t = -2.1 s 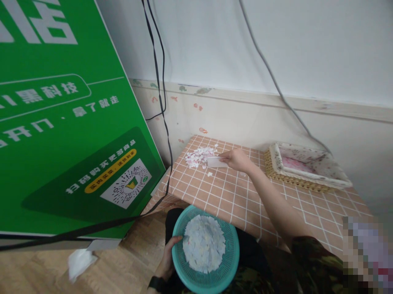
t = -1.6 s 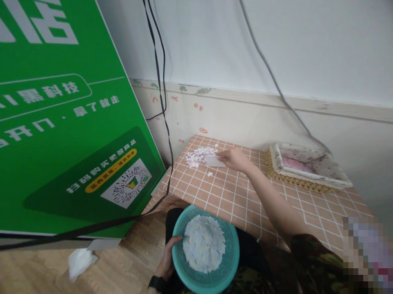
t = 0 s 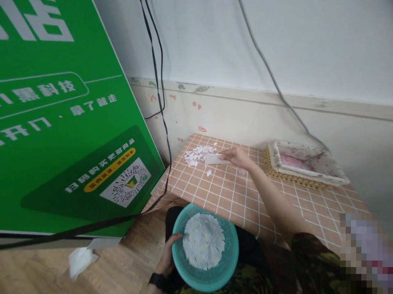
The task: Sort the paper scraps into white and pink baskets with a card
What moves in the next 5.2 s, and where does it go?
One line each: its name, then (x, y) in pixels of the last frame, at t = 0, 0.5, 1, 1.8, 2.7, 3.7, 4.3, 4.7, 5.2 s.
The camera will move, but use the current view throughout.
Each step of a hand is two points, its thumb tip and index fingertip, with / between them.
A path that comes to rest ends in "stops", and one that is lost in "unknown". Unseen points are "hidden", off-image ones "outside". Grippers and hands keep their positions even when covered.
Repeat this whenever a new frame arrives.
white card: (216, 159) (218, 161) (213, 158) (222, 170) (217, 164) (216, 168) (213, 178) (252, 170) (225, 152)
right hand: (221, 157)/(217, 156) (224, 158)/(220, 157) (218, 155)/(215, 154) (229, 171)/(224, 169) (224, 164)/(220, 160) (220, 168)/(216, 167) (218, 173)/(215, 170) (258, 165)/(257, 163) (231, 153)/(228, 150)

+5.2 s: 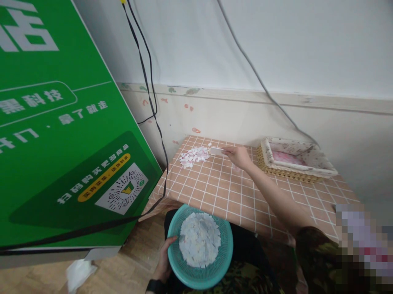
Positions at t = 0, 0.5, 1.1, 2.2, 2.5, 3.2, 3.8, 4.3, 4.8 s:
white card: (219, 152) (215, 153) (213, 155) (230, 159) (230, 157) (228, 158) (230, 158) (233, 159) (228, 155)
right hand: (224, 152)/(221, 150) (221, 152)/(217, 150) (220, 154)/(215, 152) (233, 156)/(228, 155) (233, 154)/(228, 153) (232, 155)/(227, 154) (233, 155)/(228, 155) (234, 154)/(230, 154) (231, 151)/(227, 150)

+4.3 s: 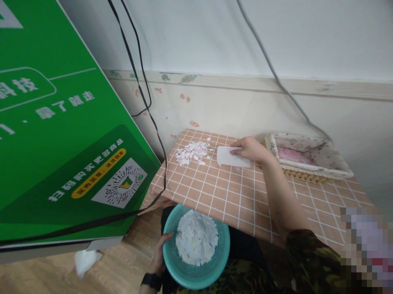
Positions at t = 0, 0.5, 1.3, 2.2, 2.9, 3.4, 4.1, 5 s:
white card: (232, 157) (227, 152) (223, 154) (230, 163) (217, 168) (202, 185) (233, 166) (236, 168)
right hand: (233, 152)/(229, 151) (230, 148)/(226, 146) (227, 152)/(222, 152) (234, 160)/(232, 157) (222, 170)/(219, 167) (214, 192)/(204, 186) (238, 170)/(238, 170) (240, 170)/(240, 170)

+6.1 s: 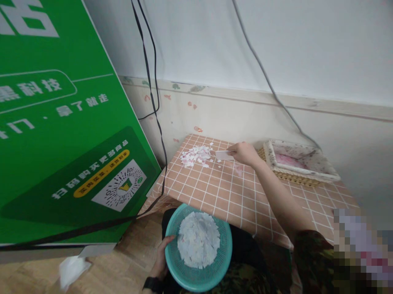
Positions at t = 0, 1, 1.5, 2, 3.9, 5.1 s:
white card: (225, 155) (219, 159) (218, 164) (210, 165) (216, 163) (214, 162)
right hand: (231, 152)/(228, 153) (226, 158)/(222, 158) (225, 163)/(220, 163) (219, 163)/(214, 163) stops

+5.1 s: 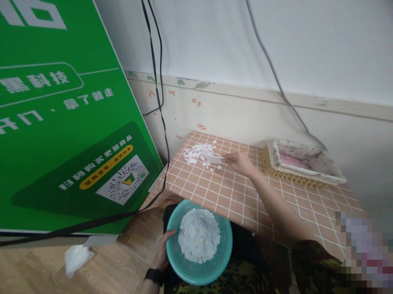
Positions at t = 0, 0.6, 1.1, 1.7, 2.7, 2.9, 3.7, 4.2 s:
white card: (217, 160) (218, 160) (214, 160) (219, 162) (221, 168) (220, 167) (226, 172) (229, 175)
right hand: (224, 160)/(219, 159) (226, 159)/(221, 158) (218, 160)/(213, 159) (228, 159)/(224, 159) (228, 165)/(223, 166) (227, 165)/(222, 166) (234, 172)/(229, 170) (239, 176)/(233, 174)

